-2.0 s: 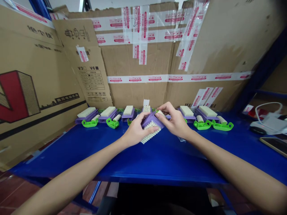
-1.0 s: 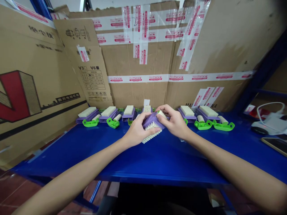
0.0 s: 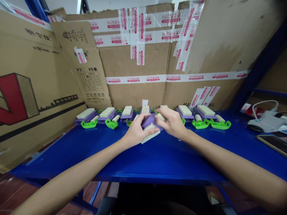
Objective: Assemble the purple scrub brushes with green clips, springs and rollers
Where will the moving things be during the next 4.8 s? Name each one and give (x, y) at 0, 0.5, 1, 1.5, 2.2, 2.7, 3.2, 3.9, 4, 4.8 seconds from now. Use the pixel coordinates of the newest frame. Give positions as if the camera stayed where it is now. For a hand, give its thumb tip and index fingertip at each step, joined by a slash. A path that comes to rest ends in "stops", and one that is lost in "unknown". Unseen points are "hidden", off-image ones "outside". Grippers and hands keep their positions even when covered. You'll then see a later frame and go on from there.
left hand: (159, 130)/(151, 117) (159, 130)/(151, 115) (152, 123)/(148, 110) (146, 118)/(151, 109) (147, 119)/(149, 110) (147, 118)/(148, 109) (146, 118)/(147, 111) stops
right hand: (156, 116)/(154, 116) (155, 117)/(153, 112) (155, 117)/(151, 109) (156, 116)/(152, 108) (155, 116)/(150, 110) (154, 117)/(153, 108) (154, 117)/(153, 113) (154, 118)/(153, 112) stops

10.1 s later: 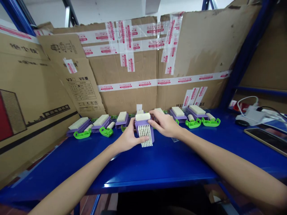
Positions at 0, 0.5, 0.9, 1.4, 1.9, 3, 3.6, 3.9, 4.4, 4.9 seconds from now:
purple scrub brush with cream bristles: (144, 130) (145, 131) (145, 130) (145, 131) (146, 130) (146, 130) (144, 137) (143, 139) (145, 145) (146, 144)
left hand: (149, 138)/(143, 121) (149, 140)/(142, 124) (149, 140)/(143, 123) (150, 141)/(142, 124) (149, 140)/(143, 123) (147, 134)/(145, 118) (147, 135)/(147, 129) (147, 135)/(147, 132) (147, 133)/(148, 137) (149, 152)/(152, 133)
right hand: (149, 121)/(148, 116) (150, 122)/(148, 117) (151, 123)/(149, 118) (150, 125)/(148, 122) (150, 120)/(150, 121) (154, 118)/(158, 121) (155, 133)/(164, 136) (155, 137)/(165, 137) (165, 124)/(169, 125) (166, 129)/(167, 127)

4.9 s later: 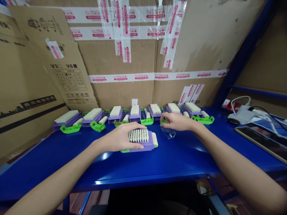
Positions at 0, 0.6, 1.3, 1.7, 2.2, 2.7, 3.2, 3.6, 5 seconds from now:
purple scrub brush with cream bristles: (139, 140) (139, 138) (140, 128) (137, 121) (139, 122) (138, 122) (139, 122) (139, 124) (143, 126)
clear plastic cap: (168, 131) (165, 133) (164, 135) (160, 123) (162, 120) (155, 118) (153, 119) (153, 119) (156, 124)
left hand: (143, 148)/(146, 129) (141, 147)/(145, 126) (142, 138)/(142, 118) (140, 130)/(136, 110) (141, 131)/(139, 114) (141, 130)/(139, 114) (142, 130)/(140, 113) (142, 131)/(139, 112) (144, 135)/(143, 116)
right hand: (161, 125)/(162, 123) (159, 124)/(163, 126) (157, 130)/(160, 132) (154, 114)/(155, 116) (155, 109)/(154, 115) (154, 112)/(152, 111) (154, 113)/(151, 111) (157, 110)/(150, 112) (153, 112)/(151, 118)

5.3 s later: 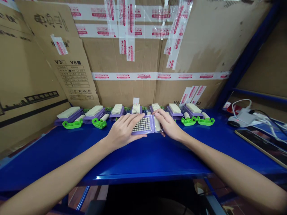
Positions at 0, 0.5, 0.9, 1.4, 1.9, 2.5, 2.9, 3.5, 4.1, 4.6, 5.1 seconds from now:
clear plastic cap: (157, 123) (156, 122) (154, 123) (154, 123) (156, 122) (156, 123) (156, 124) (155, 125) (155, 121) (155, 114) (156, 109)
left hand: (145, 134)/(145, 114) (146, 132)/(145, 116) (144, 132)/(145, 116) (145, 132)/(145, 117) (146, 131)/(145, 116) (145, 134)/(145, 116) (145, 134)/(145, 117) (143, 134)/(146, 119) (145, 132)/(144, 117) (145, 129)/(141, 114) (143, 123)/(143, 112)
right hand: (153, 113)/(152, 117) (154, 113)/(151, 115) (154, 114)/(151, 115) (153, 114)/(150, 116) (154, 112)/(151, 114) (153, 112)/(150, 116) (153, 114)/(150, 116) (152, 115)/(150, 117) (151, 115)/(150, 115) (147, 120)/(152, 107) (155, 113)/(158, 106)

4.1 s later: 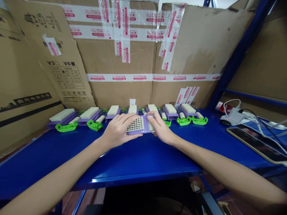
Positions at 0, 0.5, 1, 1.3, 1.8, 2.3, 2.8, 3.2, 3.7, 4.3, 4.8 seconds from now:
purple scrub brush with cream bristles: (138, 125) (140, 122) (142, 125) (141, 129) (141, 134) (135, 122) (134, 120) (137, 118) (138, 120) (140, 119) (146, 116)
clear plastic cap: (151, 122) (151, 115) (152, 110) (147, 112) (140, 116) (129, 106) (125, 106) (126, 106) (124, 113) (124, 117) (128, 116)
left hand: (141, 133)/(140, 118) (142, 130)/(137, 115) (139, 124)/(139, 114) (142, 129)/(145, 123) (143, 132)/(143, 123) (138, 121)/(134, 114) (137, 117)/(133, 112) (138, 118)/(136, 111) (128, 109)/(127, 110) (131, 112)/(129, 113) (133, 114)/(133, 115)
right hand: (147, 116)/(147, 117) (143, 121)/(148, 108) (151, 115)/(154, 107) (149, 116)/(152, 107) (146, 118)/(148, 110) (143, 125)/(145, 109) (136, 140)/(139, 113) (138, 134)/(141, 111) (143, 134)/(142, 111) (148, 129)/(146, 109) (152, 118)/(153, 106)

